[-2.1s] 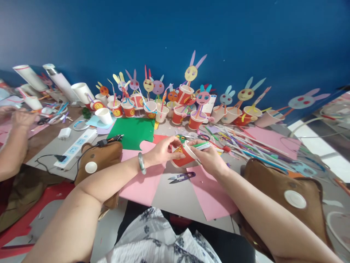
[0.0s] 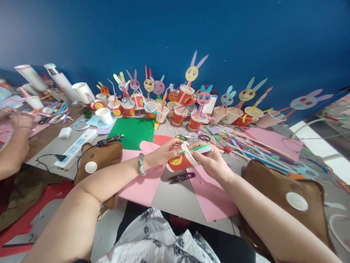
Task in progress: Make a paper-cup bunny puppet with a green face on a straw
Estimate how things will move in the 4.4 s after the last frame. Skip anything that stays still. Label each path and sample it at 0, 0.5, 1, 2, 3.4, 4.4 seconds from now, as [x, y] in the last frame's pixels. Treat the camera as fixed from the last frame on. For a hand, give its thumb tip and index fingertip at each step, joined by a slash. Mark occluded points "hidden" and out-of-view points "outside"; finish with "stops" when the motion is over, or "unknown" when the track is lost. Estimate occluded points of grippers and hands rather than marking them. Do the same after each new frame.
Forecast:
red paper cup: [181, 159] [183, 158] [187, 155] [182, 156] [183, 158] [182, 160]
green and white straws: [202, 148] [199, 148] [194, 141] [187, 157] [183, 157] [183, 159]
left hand: [187, 151]/[185, 146] [185, 151]/[178, 152] [182, 148]/[179, 150] [186, 171]/[189, 145] [187, 174]/[193, 146] [186, 174]/[190, 150]
right hand: [189, 151]/[187, 151] [186, 149]/[185, 150] [194, 147]/[194, 149] [188, 157]/[185, 160] [184, 159]/[181, 162] [184, 160]/[183, 166]

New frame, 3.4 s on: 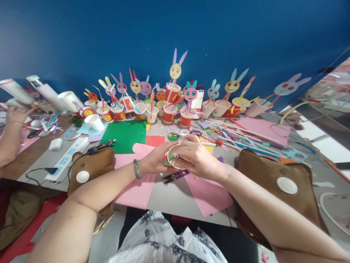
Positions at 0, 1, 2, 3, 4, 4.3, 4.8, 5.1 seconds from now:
green and white straws: [173, 156] [173, 157] [174, 157] [173, 151] [167, 146] stops
left hand: [179, 172]/[182, 143] [179, 172]/[180, 148] [178, 172]/[179, 148] [178, 169]/[181, 146] [172, 148]/[170, 149] [170, 145]/[166, 150] [169, 144]/[170, 142] [167, 144]/[174, 143]
right hand: [174, 158]/[171, 161] [174, 158]/[173, 164] [173, 158]/[171, 163] [173, 154]/[173, 159] [172, 152]/[170, 151] [173, 151]/[170, 150] stops

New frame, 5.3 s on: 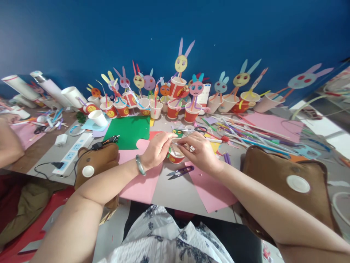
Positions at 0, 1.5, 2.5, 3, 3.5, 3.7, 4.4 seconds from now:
red paper cup: [176, 154] [176, 146] [174, 146] stops
green and white straws: [173, 140] [165, 140] [161, 136] [162, 136] [161, 135] [160, 136] [158, 138]
left hand: [171, 140]/[178, 138] [172, 142]/[170, 141] [170, 136]/[166, 136] [171, 137]/[167, 137] [170, 136]/[165, 136] [170, 137]/[165, 136] [171, 138]/[163, 138]
right hand: [178, 145]/[177, 144] [172, 155]/[172, 137] stops

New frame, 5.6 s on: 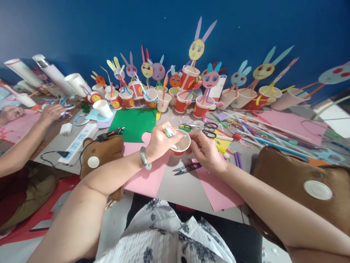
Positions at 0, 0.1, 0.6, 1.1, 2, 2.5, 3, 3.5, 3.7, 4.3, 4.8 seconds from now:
green and white straws: [169, 132] [169, 132] [171, 136] [172, 133] [177, 130] [177, 131] [176, 136] [177, 137] [176, 137] [175, 137] [176, 140]
left hand: [184, 134]/[172, 135] [183, 135]/[172, 136] [182, 138]/[173, 139] [184, 138]/[180, 133] [185, 134]/[185, 135] [183, 135]/[183, 137] [189, 158]/[186, 141] [188, 159]/[187, 139] [188, 159]/[189, 137] [188, 161]/[188, 140] [188, 165]/[185, 145]
right hand: [189, 140]/[184, 137] [189, 140]/[185, 138] [187, 140]/[184, 141] [188, 138]/[186, 140] [190, 141]/[190, 143] [186, 144]/[189, 146] [186, 146]/[190, 148] [187, 147]/[191, 149] [188, 144]/[188, 146] [187, 143]/[191, 147] [187, 148]/[190, 149]

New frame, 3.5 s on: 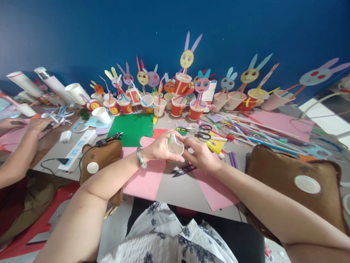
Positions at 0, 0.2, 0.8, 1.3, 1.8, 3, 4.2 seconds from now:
red paper cup: [176, 146] [175, 146] [175, 146] [175, 150] [175, 143] [176, 141] [182, 137]
green and white straws: [172, 140] [172, 140] [171, 140] [172, 142] [170, 137] [176, 131] [184, 131]
left hand: [184, 161]/[183, 141] [184, 161]/[184, 139] [184, 162]/[183, 142] [184, 166]/[180, 147] [185, 155]/[180, 131] [181, 146]/[176, 126] [183, 152]/[182, 126]
right hand: [183, 148]/[186, 151] [183, 146]/[184, 148] [183, 145]/[186, 148] [183, 149]/[186, 151] [184, 145]/[186, 147] [182, 148]/[186, 150] [192, 144]/[192, 143]

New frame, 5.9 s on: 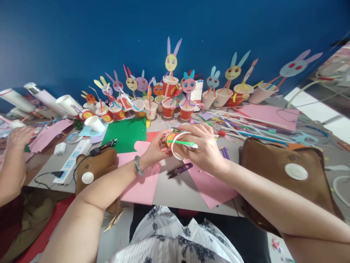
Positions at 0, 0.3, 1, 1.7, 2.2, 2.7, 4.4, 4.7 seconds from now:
red paper cup: [176, 144] [179, 140] [181, 141] [180, 141] [180, 140] [186, 134] [182, 138] [183, 138]
green and white straws: [186, 144] [188, 138] [188, 139] [189, 141] [195, 140] hidden hidden hidden
left hand: [179, 155]/[175, 133] [177, 147]/[176, 141] [176, 140]/[175, 142] [176, 140]/[176, 141] [171, 134]/[175, 139] [171, 141]/[171, 138] [168, 139]/[166, 141] [167, 140]/[166, 142]

